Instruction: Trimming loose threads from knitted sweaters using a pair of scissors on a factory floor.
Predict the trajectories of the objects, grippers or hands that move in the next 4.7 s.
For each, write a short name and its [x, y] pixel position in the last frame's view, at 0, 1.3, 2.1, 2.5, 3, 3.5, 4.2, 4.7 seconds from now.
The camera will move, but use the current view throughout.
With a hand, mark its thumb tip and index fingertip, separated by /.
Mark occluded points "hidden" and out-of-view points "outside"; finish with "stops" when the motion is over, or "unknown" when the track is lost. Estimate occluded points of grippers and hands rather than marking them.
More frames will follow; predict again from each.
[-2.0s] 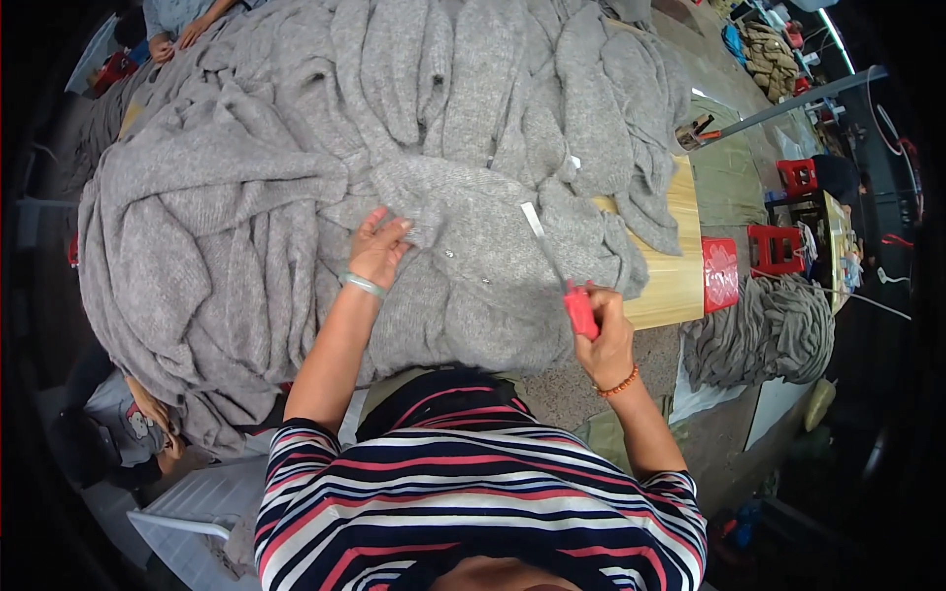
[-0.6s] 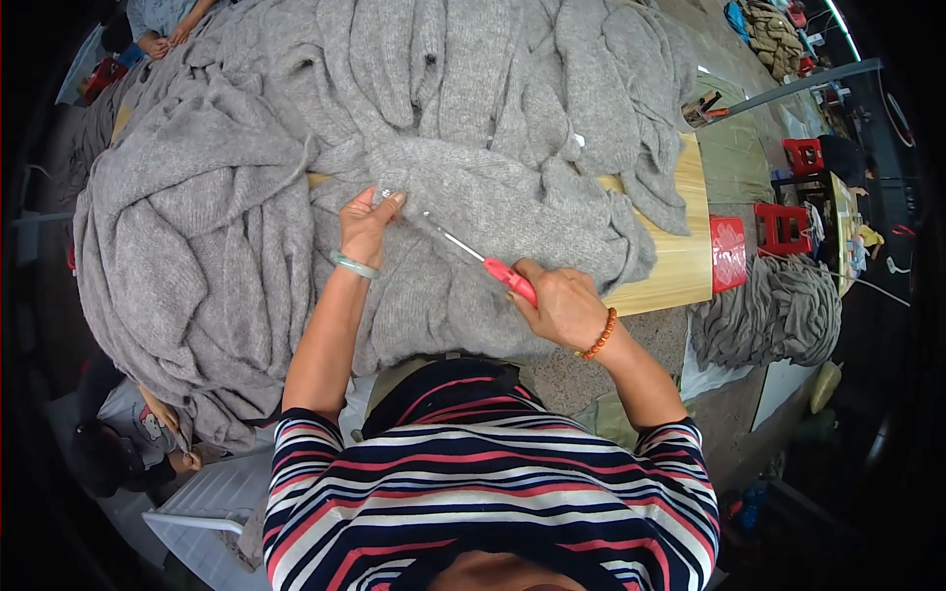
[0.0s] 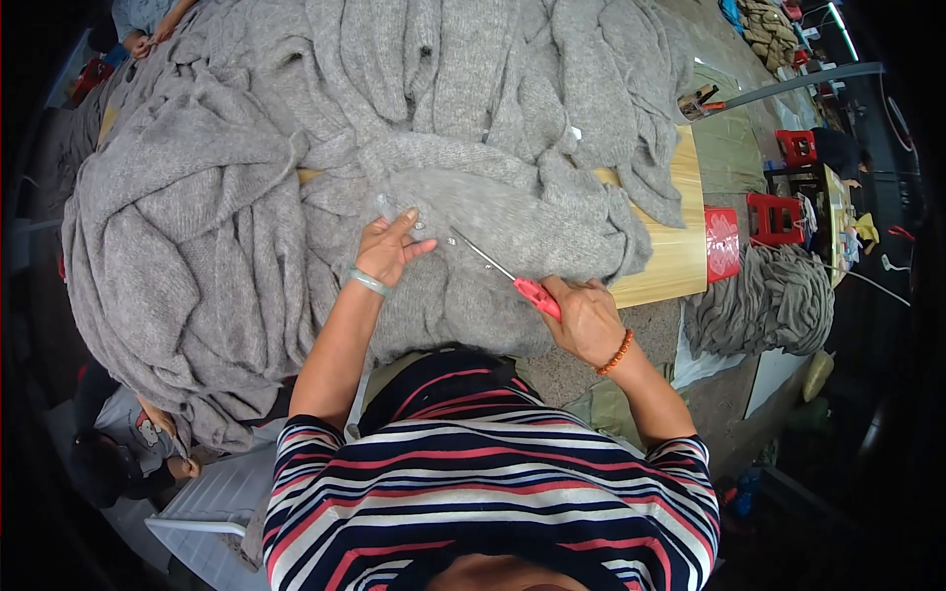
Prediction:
red-handled tool with long metal tip: [520, 284] [518, 286] [562, 326] [608, 297] [598, 298] [627, 286] [601, 281] [564, 281]
grey knitted sweater: [480, 222] [492, 223] [487, 227] [516, 158] [488, 220] [468, 142] [244, 64] [244, 64]
grey knitted sweater: hidden hidden hidden hidden hidden [374, 262] [374, 262] [470, 242]
left hand: [417, 214]/[419, 218] [425, 209]/[420, 212] [462, 240]/[460, 239] outside [479, 268]/[487, 254] outside outside [414, 320]/[385, 253]
right hand: [543, 308]/[546, 288] [539, 310]/[551, 301] [580, 347]/[586, 333] [612, 322]/[619, 310] [607, 321]/[613, 308] [628, 308]/[636, 298] [604, 293]/[613, 286] [562, 310]/[578, 285]

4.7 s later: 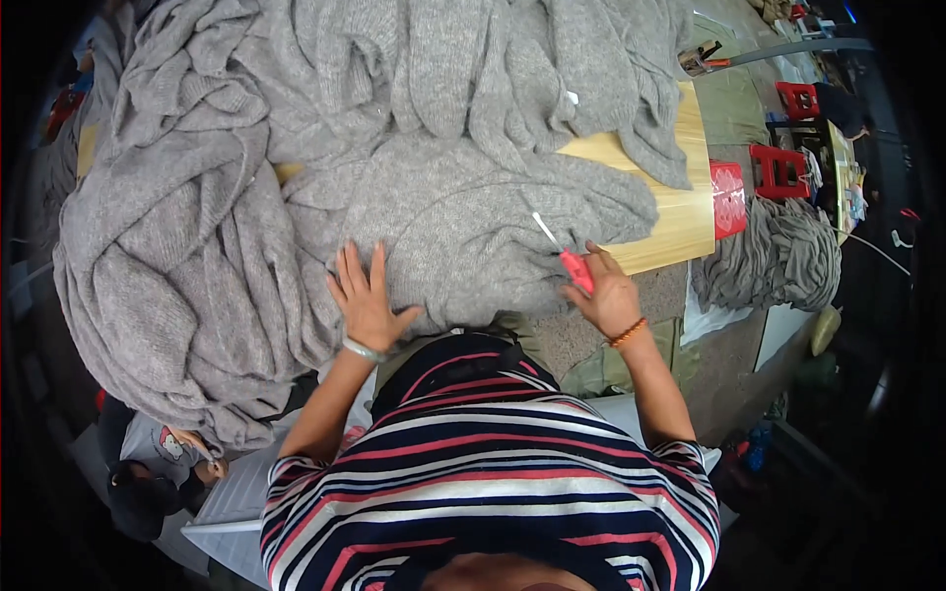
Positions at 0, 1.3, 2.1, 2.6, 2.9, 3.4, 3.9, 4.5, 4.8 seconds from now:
red-handled tool with long metal tip: [568, 257] [606, 152] [532, 186] [536, 204] [560, 206] [570, 201] [569, 212] [583, 228] [590, 207]
grey knitted sweater: [466, 229] [518, 196] [480, 176] [470, 169] [473, 163] [485, 166] [488, 157] [494, 164] [490, 169]
left hand: [416, 308]/[379, 244] [365, 187]/[346, 165] [336, 147]/[334, 148] [416, 159]/[411, 177] [392, 142]/[393, 140] [424, 145]/[421, 148] [422, 153]/[414, 152] [451, 169]/[441, 162] [496, 177]/[491, 164]
right hand: [568, 288]/[583, 260] [614, 184]/[616, 161] [551, 214]/[552, 195] [556, 225]/[566, 212] [576, 228]/[585, 214] [587, 222]/[594, 207] [587, 233]/[594, 217] [603, 247]/[614, 235] [598, 233]/[603, 216]

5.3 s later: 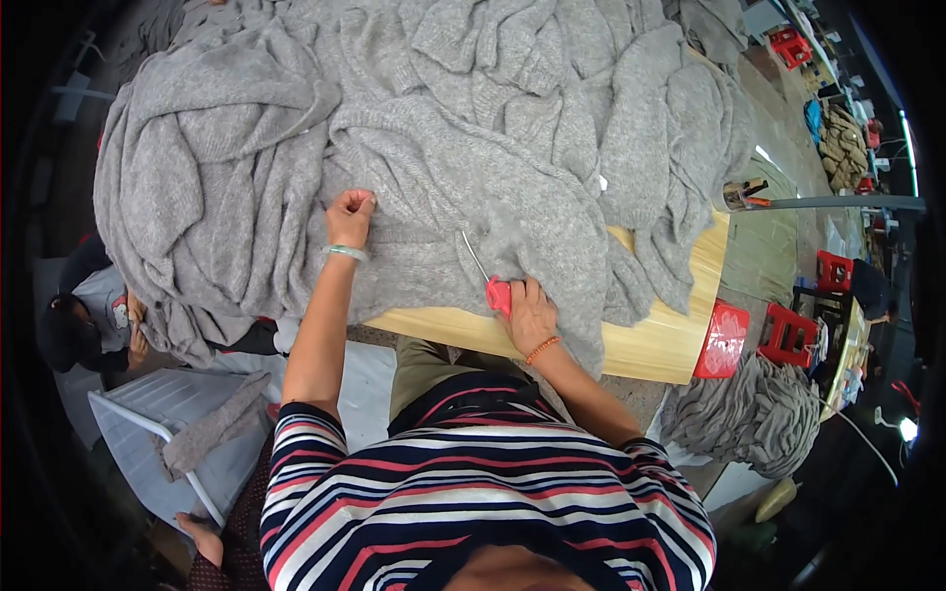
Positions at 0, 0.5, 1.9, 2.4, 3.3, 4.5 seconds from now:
red-handled tool with long metal tip: [492, 285] [610, 292] [579, 283] [595, 297] [570, 328] [591, 364]
grey knitted sweater: [480, 207] [491, 214] [511, 245] [529, 241] [535, 246] [538, 249]
left hand: [371, 202]/[363, 194] [364, 246]/[371, 225] [356, 189]/[349, 179] [517, 261]/[518, 217] [497, 256]/[509, 213] [509, 325]/[517, 296]
right hand: [501, 312]/[514, 290] [618, 315]/[613, 290] [589, 315]/[599, 296] [592, 324]/[606, 302] [582, 353]/[596, 349] [598, 380]/[609, 374]

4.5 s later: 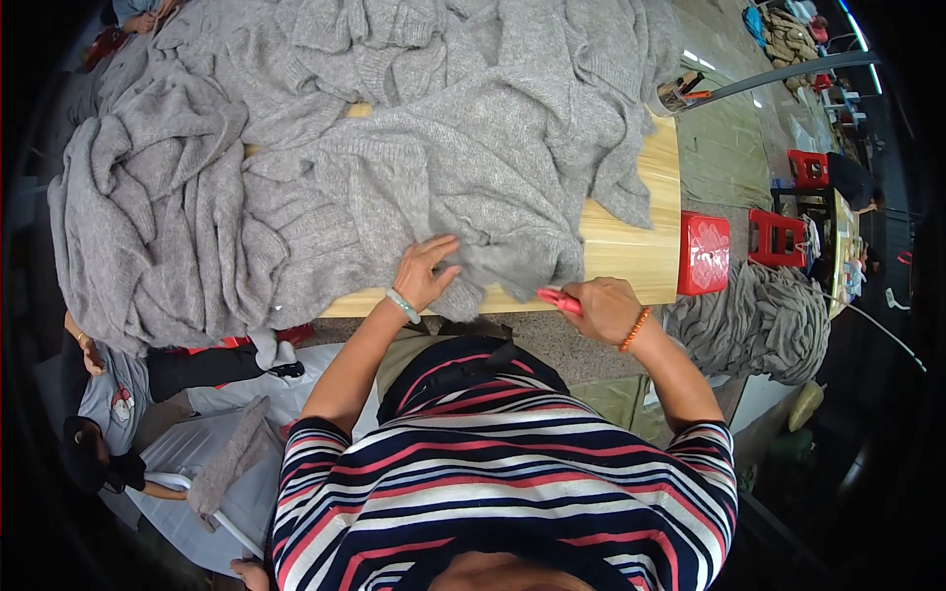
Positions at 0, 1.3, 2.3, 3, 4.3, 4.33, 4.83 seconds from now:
red-handled tool with long metal tip: [548, 295] [642, 351] [678, 230] [660, 247] [586, 267] [595, 272] [602, 290]
grey knitted sweater: [466, 192] [513, 200] [513, 200] [513, 200] [493, 222] [492, 226] [497, 193]
left hand: [458, 277]/[460, 245] [478, 530]/[587, 474] [459, 504]/[550, 431] [460, 452]/[524, 386] [448, 286]/[449, 267] [447, 292]/[448, 272] [461, 234]/[486, 201]
right hand: [561, 311]/[572, 302] [645, 311]/[661, 303] [665, 240]/[674, 217] [652, 247]/[657, 235] [586, 292]/[593, 286] [588, 289]/[596, 284] [595, 301]/[603, 298]

